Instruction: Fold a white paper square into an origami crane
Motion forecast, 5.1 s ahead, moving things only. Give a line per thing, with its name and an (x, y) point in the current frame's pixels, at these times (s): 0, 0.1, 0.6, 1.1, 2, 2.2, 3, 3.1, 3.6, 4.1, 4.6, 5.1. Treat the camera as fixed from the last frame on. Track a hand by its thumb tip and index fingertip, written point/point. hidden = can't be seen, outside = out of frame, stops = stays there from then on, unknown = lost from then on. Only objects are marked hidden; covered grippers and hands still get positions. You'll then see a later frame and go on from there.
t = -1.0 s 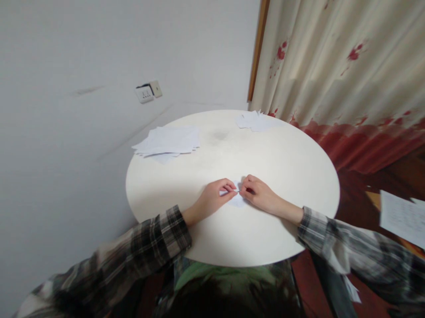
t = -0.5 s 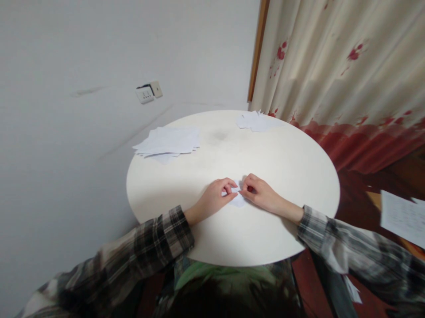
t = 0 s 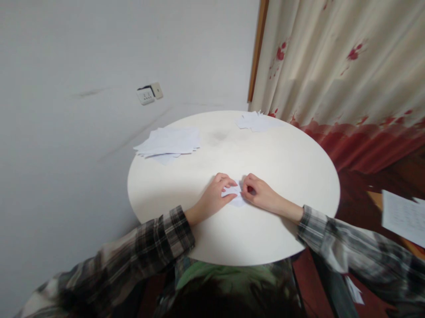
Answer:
left hand: (234, 195)/(237, 188) (234, 196)/(239, 189) (235, 194)/(239, 191) (236, 198)/(239, 198) (236, 201)/(241, 199) (235, 201)/(240, 199) (232, 199)/(236, 198) (233, 199)/(236, 198) (234, 201)/(238, 199) (235, 202)/(238, 199) (234, 201)/(238, 199) (233, 198)/(237, 195)
right hand: (244, 193)/(246, 196) (245, 193)/(246, 196) (245, 193)/(246, 195) (241, 195)/(245, 194) (249, 203)/(249, 195) (253, 203)/(253, 195) (250, 200)/(251, 198) (250, 202)/(251, 199) (248, 204)/(254, 199) (253, 206)/(254, 198) (256, 205)/(255, 198) (243, 191)/(240, 189)

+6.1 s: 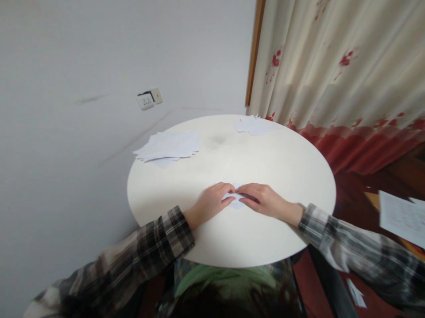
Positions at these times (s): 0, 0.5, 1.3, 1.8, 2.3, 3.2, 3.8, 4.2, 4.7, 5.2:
left hand: (233, 198)/(235, 194) (235, 200)/(238, 198) (236, 201)/(238, 200) (238, 204)/(239, 202) (238, 204)/(239, 203) (238, 204)/(240, 202) (234, 199)/(234, 193) (232, 197)/(232, 189) (227, 196)/(230, 188) (224, 197)/(222, 188)
right hand: (244, 201)/(235, 194) (245, 200)/(237, 196) (247, 198)/(239, 194) (243, 196)/(242, 197) (245, 194)/(246, 198) (246, 195)/(244, 197) (246, 202)/(240, 201) stops

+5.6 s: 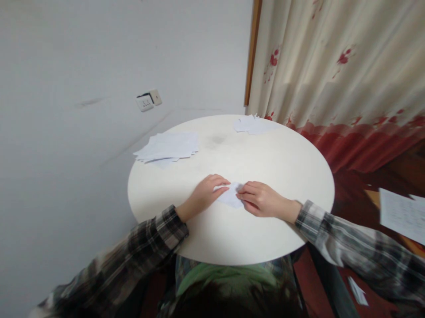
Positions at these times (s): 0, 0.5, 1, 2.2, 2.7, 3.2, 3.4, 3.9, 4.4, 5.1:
folded white origami paper: (232, 195) (232, 196) (231, 197) (240, 198) (234, 191) (234, 190) (233, 186) (234, 185) (233, 190) (237, 190)
left hand: (227, 189)/(229, 186) (233, 194)/(233, 187) (232, 192)/(232, 188) (239, 206)/(243, 205) (230, 197)/(234, 194) (228, 202)/(235, 195) (230, 206)/(234, 192) (218, 205)/(221, 191) (215, 211)/(216, 195) (230, 201)/(228, 197)
right hand: (244, 203)/(237, 200) (239, 200)/(236, 200) (238, 203)/(235, 200) (244, 198)/(245, 196) (244, 198)/(238, 196) (244, 201)/(234, 197) (237, 212)/(232, 193) (254, 215)/(249, 187) (257, 220)/(255, 191) (255, 219)/(251, 194)

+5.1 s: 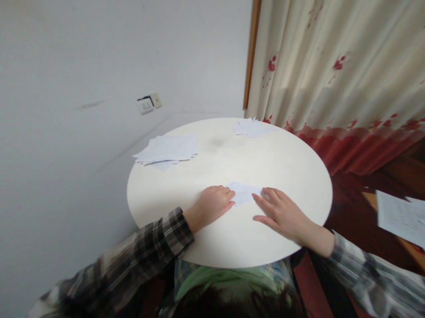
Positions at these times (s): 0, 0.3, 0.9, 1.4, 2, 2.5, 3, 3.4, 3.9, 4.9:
folded white origami paper: (240, 193) (241, 192) (235, 181) (236, 183) (233, 194) (238, 198) (237, 194) (236, 193) (235, 191) (235, 190)
left hand: (232, 203)/(230, 200) (235, 196)/(233, 197) (238, 179)/(241, 184) (233, 171)/(240, 179) (234, 186)/(235, 186) (237, 208)/(238, 201) (234, 200)/(234, 202) (233, 196)/(231, 199) stops
right hand: (257, 220)/(253, 196) (255, 214)/(252, 191) (257, 176)/(255, 167) (241, 179)/(240, 175) (244, 185)/(241, 184) (245, 197)/(238, 192) (244, 204)/(243, 201) (243, 197)/(245, 200) (241, 196)/(245, 199) (241, 195)/(244, 197)

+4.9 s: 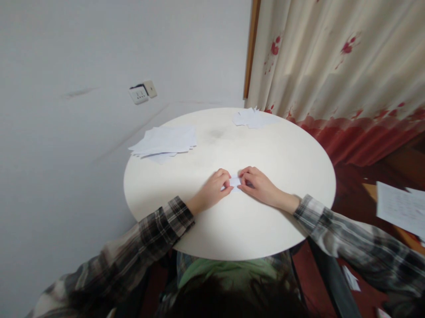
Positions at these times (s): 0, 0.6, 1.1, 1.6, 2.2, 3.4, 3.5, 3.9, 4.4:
left hand: (231, 187)/(228, 190) (230, 186)/(228, 189) (231, 187)/(234, 187) (227, 190)/(235, 194) (225, 191)/(233, 194) (209, 195)/(218, 196) (209, 195)/(216, 196) (219, 203)/(231, 202) (221, 195)/(230, 188)
right hand: (240, 187)/(244, 188) (239, 186)/(244, 188) (239, 186)/(243, 184) (237, 194)/(242, 184) (249, 196)/(250, 184) (237, 190)/(241, 181) (237, 189)/(241, 181) (236, 188)/(236, 179) (236, 183)/(234, 178)

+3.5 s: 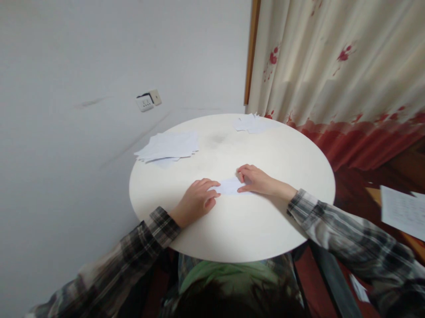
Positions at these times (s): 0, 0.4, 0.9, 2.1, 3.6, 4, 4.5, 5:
left hand: (211, 197)/(218, 198) (221, 205)/(233, 204) (223, 197)/(232, 191) (233, 198)/(235, 192) (234, 187)/(236, 187) (233, 189)/(237, 187) (233, 193)/(235, 191) (234, 192)/(237, 191)
right hand: (239, 192)/(242, 183) (238, 191)/(238, 181) (238, 185)/(235, 181) (241, 197)/(240, 197) (241, 188)/(241, 189) (241, 189)/(241, 190) (243, 191)/(238, 189) (242, 190)/(242, 192)

